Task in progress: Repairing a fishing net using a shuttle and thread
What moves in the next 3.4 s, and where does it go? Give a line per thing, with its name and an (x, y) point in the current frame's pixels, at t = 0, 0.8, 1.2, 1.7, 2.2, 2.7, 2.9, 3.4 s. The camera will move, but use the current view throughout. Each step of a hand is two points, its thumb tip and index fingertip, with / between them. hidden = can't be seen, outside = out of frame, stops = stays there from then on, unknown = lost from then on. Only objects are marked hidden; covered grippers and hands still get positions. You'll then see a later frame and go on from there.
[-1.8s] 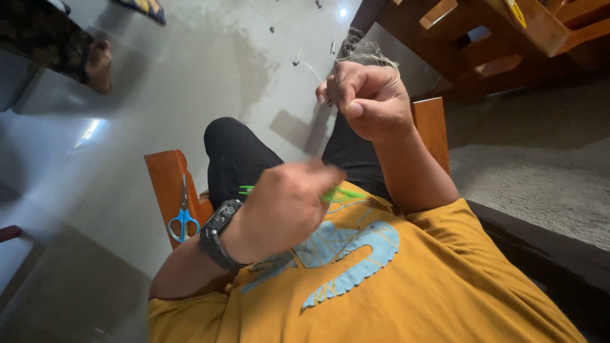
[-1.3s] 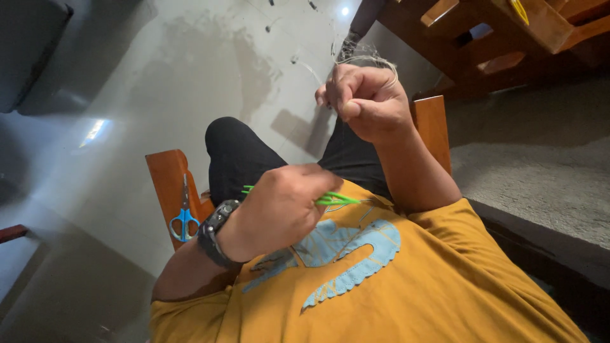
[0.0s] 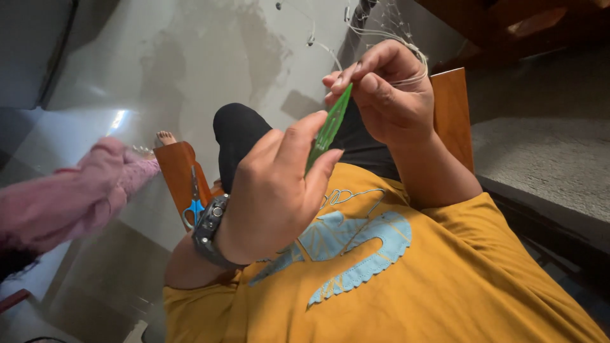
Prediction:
green netting shuttle: (324, 138) (334, 91) (340, 81) (306, 162) (298, 158) (340, 173) (344, 156) (337, 104)
fishing net with cord and sinkers: (381, 33) (386, 29) (385, 32) (371, 29) (366, 28) (361, 25) (364, 23) (375, 25)
left hand: (336, 154)/(323, 117) (331, 113)/(326, 78) (339, 96)/(333, 70) (313, 173)/(308, 171) (294, 154)/(293, 144) (349, 117)/(340, 87) (352, 102)/(342, 70) (336, 85)/(333, 45)
right hand: (369, 82)/(364, 74) (368, 76)/(364, 71) (356, 87)/(354, 79) (342, 73)/(344, 69) (363, 73)/(359, 73) (384, 79)/(379, 79) (386, 82)/(380, 82) (380, 87)/(373, 85)

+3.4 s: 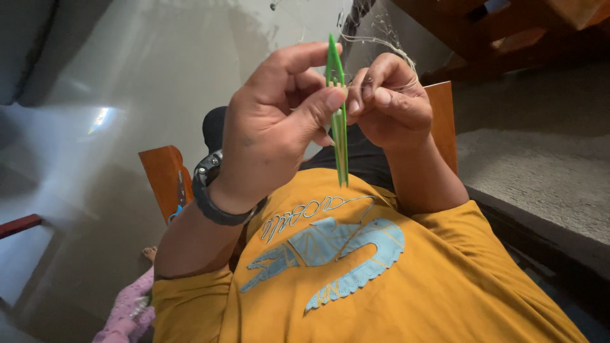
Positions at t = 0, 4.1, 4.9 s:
green netting shuttle: (338, 112) hidden (185, 187)
fishing net with cord and sinkers: (376, 36) (373, 33) (377, 21)
right hand: (378, 96)/(372, 93) (376, 95)/(375, 91) (378, 61)/(375, 58)

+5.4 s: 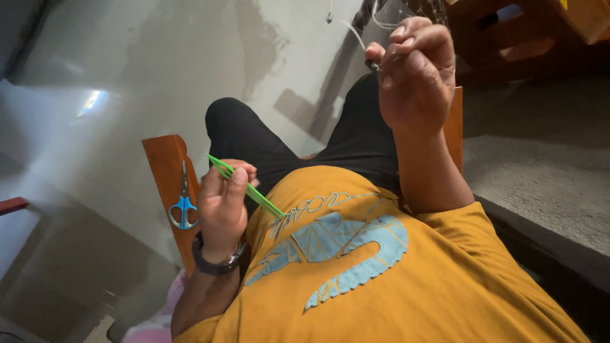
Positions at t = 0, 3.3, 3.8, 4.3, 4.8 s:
green netting shuttle: (248, 188) (298, 165) (286, 164) (59, 99) (90, 161)
fishing net with cord and sinkers: (400, 15) hidden hidden outside outside
left hand: (239, 172)/(249, 171) (289, 137)/(291, 170) (270, 140)/(274, 152) outside/(21, 163) outside/(22, 118)

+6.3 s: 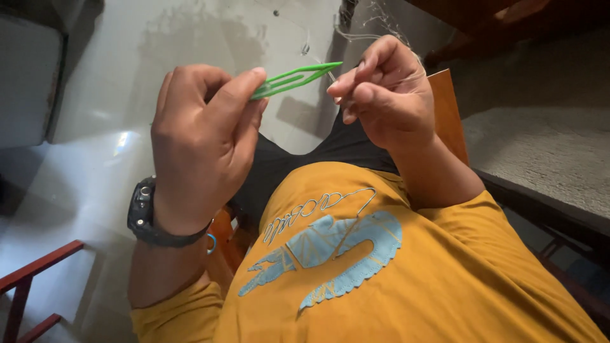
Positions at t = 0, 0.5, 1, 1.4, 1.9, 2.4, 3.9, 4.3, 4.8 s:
green netting shuttle: (281, 83) (302, 96) (332, 129) (243, 170) (306, 142) (304, 129) (137, 252) (131, 277) (184, 341)
fishing net with cord and sinkers: (372, 30) (364, 42) (346, 46) (332, 32) (329, 34) (341, 29) (344, 41) (332, 34) (313, 40)
left hand: (254, 96)/(257, 73) (283, 106)/(281, 86) (321, 107)/(321, 93) (286, 205)/(250, 149) (312, 170)/(306, 136) (306, 152)/(308, 122) outside/(59, 315) (164, 264)/(162, 236) (210, 319)/(221, 303)
right hand: (359, 90)/(368, 74) (343, 109)/(360, 92) (328, 117)/(330, 96) (327, 91)/(346, 77) (358, 91)/(370, 74) (349, 92)/(366, 75) (329, 103)/(345, 91) (321, 94)/(338, 82) (311, 89)/(326, 75)

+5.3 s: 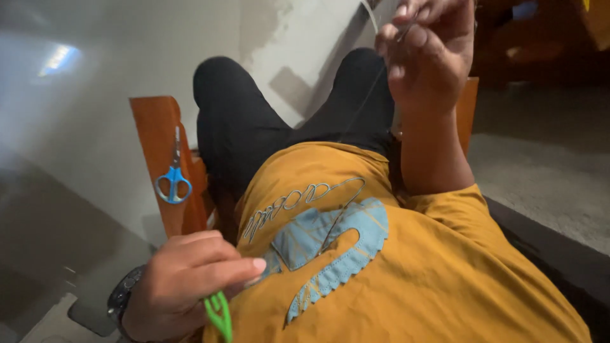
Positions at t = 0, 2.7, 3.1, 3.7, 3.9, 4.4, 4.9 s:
blue-handled scissors: (174, 171) (185, 161) (160, 173) outside outside outside outside
fishing net with cord and sinkers: (391, 10) hidden hidden outside outside outside outside
left hand: (247, 284)/(259, 266) (180, 173)/(176, 164) (161, 186)/(149, 170) (273, 22)/outside (280, 9)/outside (283, 6)/outside (285, 4)/outside

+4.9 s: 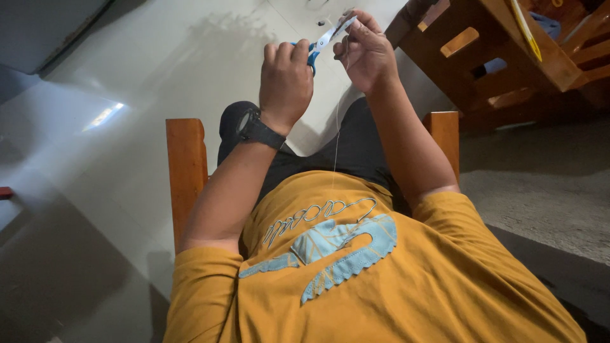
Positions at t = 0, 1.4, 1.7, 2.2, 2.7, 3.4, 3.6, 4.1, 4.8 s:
green netting shuttle: hidden hidden hidden hidden hidden hidden hidden (278, 156) (388, 31)
blue-handled scissors: (319, 45) (187, 184) (200, 173) (200, 173) (200, 173) (200, 173) (200, 173) hidden hidden
fishing net with cord and sinkers: (348, 19) (454, 36) (455, 40) (424, 75) (398, 80) (402, 77) (408, 75) (415, 72) (412, 71)
left hand: (305, 62)/(308, 46) (193, 201)/(163, 183) (310, 154)/(308, 151) (332, 71)/(351, 78) (314, 115)/(333, 124) (325, 99)/(333, 100) (322, 232)/(334, 238) (316, 133)/(323, 146) (364, 56)/(373, 30)
right hand: (353, 25)/(350, 17) (495, 73)/(492, 51) (483, 81)/(479, 60) (432, 97)/(433, 51) (360, 7)/outside (452, 7)/outside (462, 9)/outside (471, 15)/outside (472, 17)/outside

